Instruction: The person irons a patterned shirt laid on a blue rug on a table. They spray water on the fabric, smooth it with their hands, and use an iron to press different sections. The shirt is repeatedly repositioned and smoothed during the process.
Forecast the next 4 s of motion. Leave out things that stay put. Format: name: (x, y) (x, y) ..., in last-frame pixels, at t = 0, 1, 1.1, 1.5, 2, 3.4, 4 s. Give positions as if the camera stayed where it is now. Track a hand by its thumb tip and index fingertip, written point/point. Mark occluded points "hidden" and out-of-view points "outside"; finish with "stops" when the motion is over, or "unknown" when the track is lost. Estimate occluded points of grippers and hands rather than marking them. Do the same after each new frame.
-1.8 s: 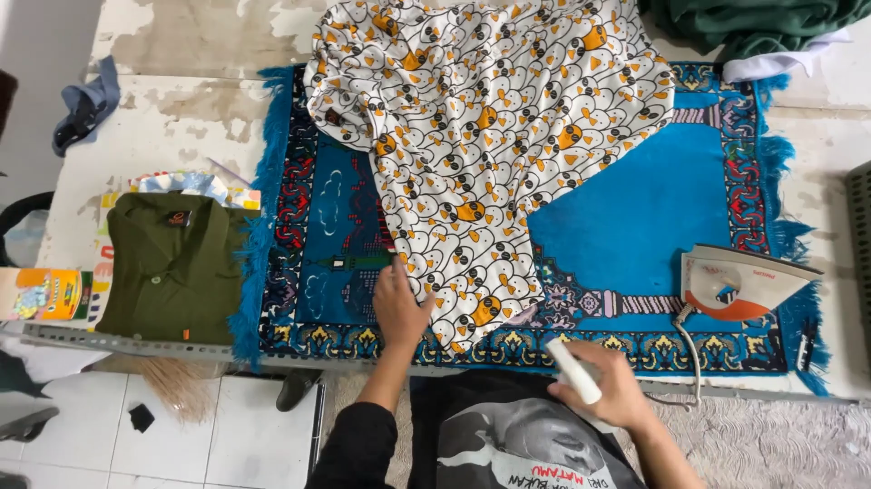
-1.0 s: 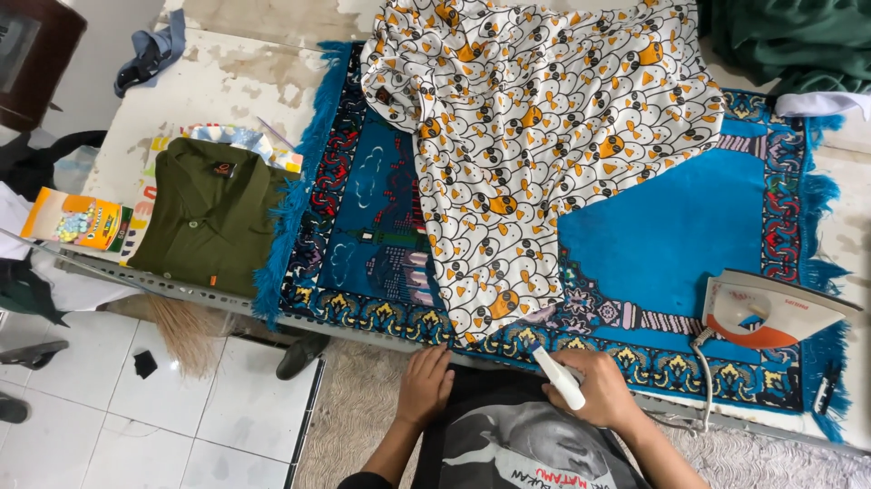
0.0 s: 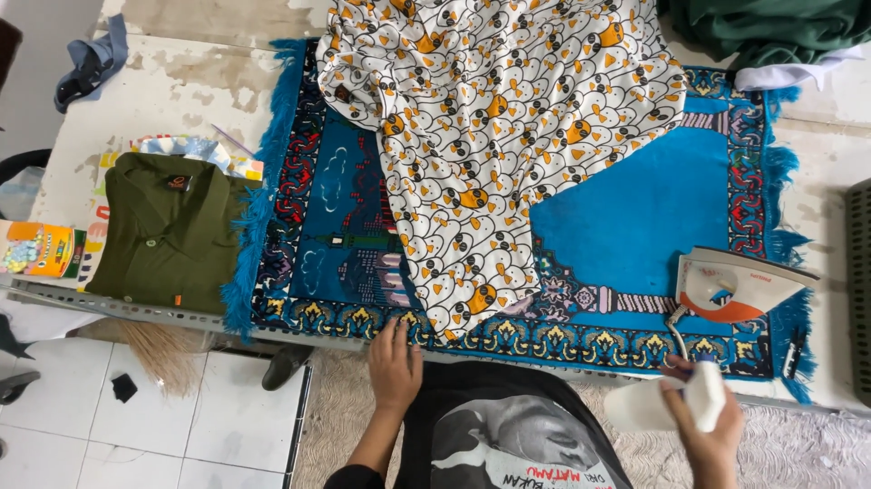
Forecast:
white and orange bird-patterned shirt: (490, 115) (490, 115) (490, 115) (490, 115) (490, 115) (476, 108) (469, 104)
white spray bottle: (664, 403) (794, 348) stops
white iron with orange handle: (735, 288) (735, 288) (729, 290) (651, 288) (458, 279) (482, 263) (493, 268)
left hand: (417, 346)/(404, 322) (455, 368)/(457, 335) (454, 371)/(457, 337) (458, 373)/(446, 331) (459, 375)/(441, 330) (405, 227)/(402, 225) (406, 235)/(389, 219)
right hand: (663, 383)/(679, 363) (683, 315)/(740, 314) (686, 300)/(717, 300) (655, 294)/(659, 293) (466, 269)/(476, 262) (491, 287)/(509, 280) (505, 286)/(526, 281)

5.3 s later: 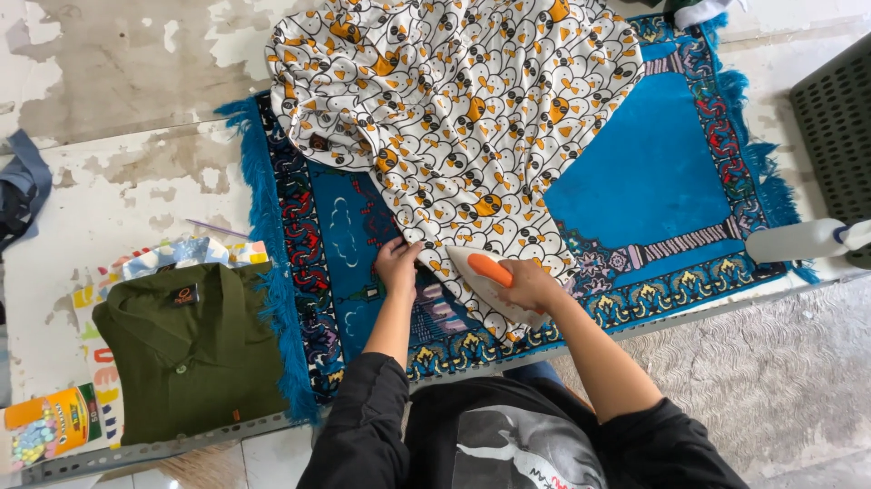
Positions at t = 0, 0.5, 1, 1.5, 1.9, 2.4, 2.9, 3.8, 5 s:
white iron with orange handle: (495, 283) (469, 279) (494, 270) (477, 289) (496, 310) (457, 282) (492, 313) (558, 268) (542, 269)
right hand: (503, 292)/(495, 272) (473, 293)/(472, 271) (499, 280)/(500, 264) (480, 301)/(483, 287) (501, 327)/(504, 312) (459, 294)/(464, 283) (497, 327)/(501, 320) (557, 269)/(565, 271) (540, 276)/(550, 279)

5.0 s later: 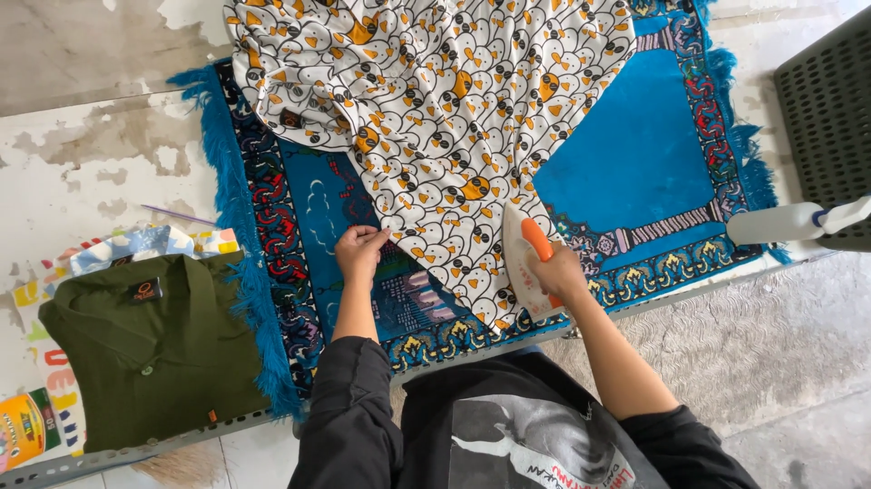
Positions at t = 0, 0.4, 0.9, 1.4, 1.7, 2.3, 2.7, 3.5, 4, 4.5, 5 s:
white iron with orange handle: (531, 255) (465, 272) (491, 257) (548, 247) (506, 272) (488, 278) (546, 250) (524, 336) (677, 246) (732, 222) (727, 237)
left hand: (389, 231)/(377, 231) (388, 231)/(377, 231) (387, 230)/(375, 232) (387, 229)/(375, 231) (387, 231)/(375, 233) (387, 229)/(375, 231) (387, 229)/(375, 231) (386, 229)/(373, 230) (467, 297)/(447, 293) (489, 280)/(454, 303) (499, 290)/(465, 298)
right hand: (529, 262)/(539, 265) (470, 285)/(474, 280) (489, 273)/(499, 269) (545, 252)/(552, 255) (504, 281)/(510, 275) (491, 288)/(499, 284) (544, 253)/(555, 257) (526, 354)/(521, 338) (663, 263)/(676, 258) (683, 226)/(693, 229) (653, 273)/(695, 267)

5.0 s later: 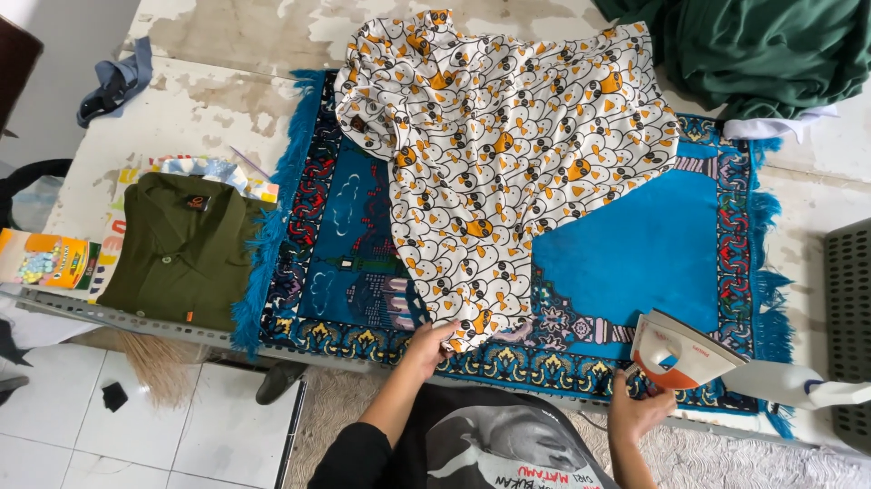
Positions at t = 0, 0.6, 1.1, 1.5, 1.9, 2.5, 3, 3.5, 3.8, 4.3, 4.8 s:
white and orange bird-patterned shirt: (493, 149) (480, 154) (483, 151) (483, 150) (482, 153) (446, 190) (456, 187) (450, 175) (445, 177) (456, 176) (467, 180)
white iron with orange handle: (683, 353) (674, 355) (674, 355) (674, 355) (674, 355) (674, 355) (685, 367) outside (861, 456) (852, 430) (826, 422)
left hand: (460, 322)/(435, 322) (464, 321)/(456, 322) (457, 324)/(454, 319) (433, 274)/(433, 290) (403, 228)/(427, 228) (316, 291)/(335, 280) (343, 287)/(355, 273) (346, 295)/(355, 284) (327, 299)/(331, 284) (341, 310)/(339, 302) (375, 302)/(367, 314)
right hand: (619, 374)/(665, 387) (484, 324)/(475, 291) (458, 347)/(454, 304) (473, 338)/(442, 319) (448, 364)/(417, 338) (589, 371)/(610, 373) (674, 387)/(682, 397) outside (853, 468)/outside (833, 437)/(857, 439) (781, 472)/(789, 488)

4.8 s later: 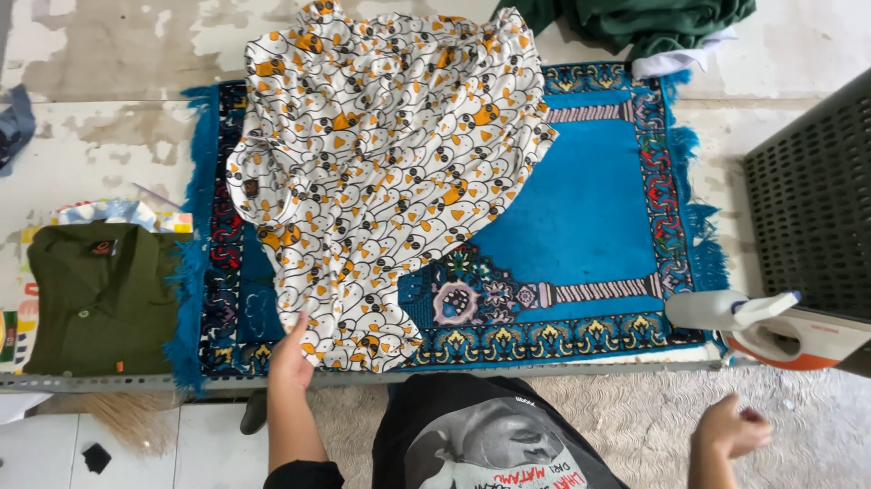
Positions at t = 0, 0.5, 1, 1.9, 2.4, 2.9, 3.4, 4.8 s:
white and orange bird-patterned shirt: (384, 170) (377, 197) (393, 225) (450, 248) (444, 290) (435, 260) (425, 262) (433, 259)
left hand: (307, 310)/(307, 323) (240, 396)/(252, 363) (233, 441)/(238, 438) (278, 403)/(286, 399) (257, 448)/(264, 443) (274, 374)/(257, 366) (246, 365)/(237, 360) (236, 339)/(235, 331)
right hand: (736, 398)/(745, 412) (536, 274)/(539, 269) (527, 250)/(534, 248) (626, 382)/(629, 390) (627, 432)/(665, 443) (611, 395)/(629, 393) (613, 361)/(627, 368) (599, 306)/(599, 299)

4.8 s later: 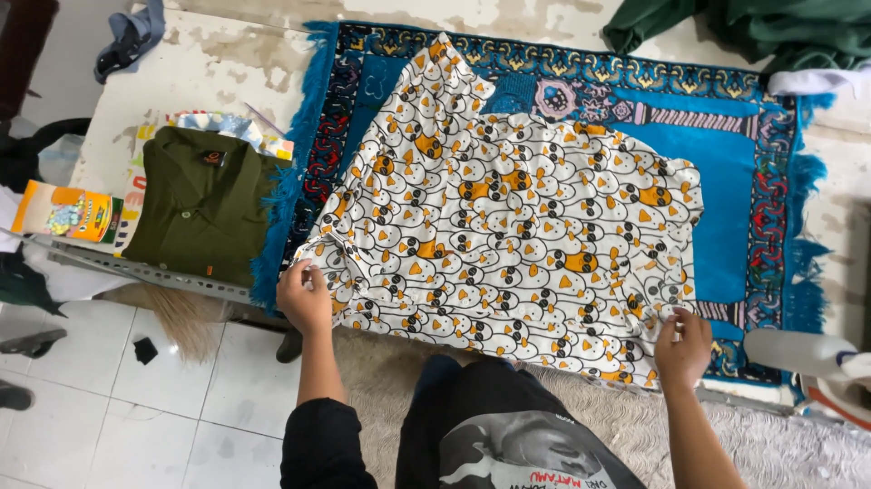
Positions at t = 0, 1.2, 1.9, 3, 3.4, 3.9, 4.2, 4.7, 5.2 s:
white and orange bird-patterned shirt: (514, 234) (442, 198) (488, 211) (513, 224) (517, 217) stops
left hand: (311, 268)/(311, 260) (318, 202)/(321, 206) (337, 186)/(325, 177) (458, 117)/(453, 104) (436, 97)/(436, 96) (440, 110)/(430, 99) (442, 115)/(432, 101) (441, 117)/(431, 102) (441, 113)/(422, 99)
right hand: (673, 319)/(673, 312) (353, 113)/(359, 107) (617, 215)/(620, 205) (682, 173)/(687, 170) (695, 175)/(709, 173) (698, 190)/(695, 170) (706, 161)/(706, 158) (690, 155)/(692, 180) (714, 151)/(721, 151)

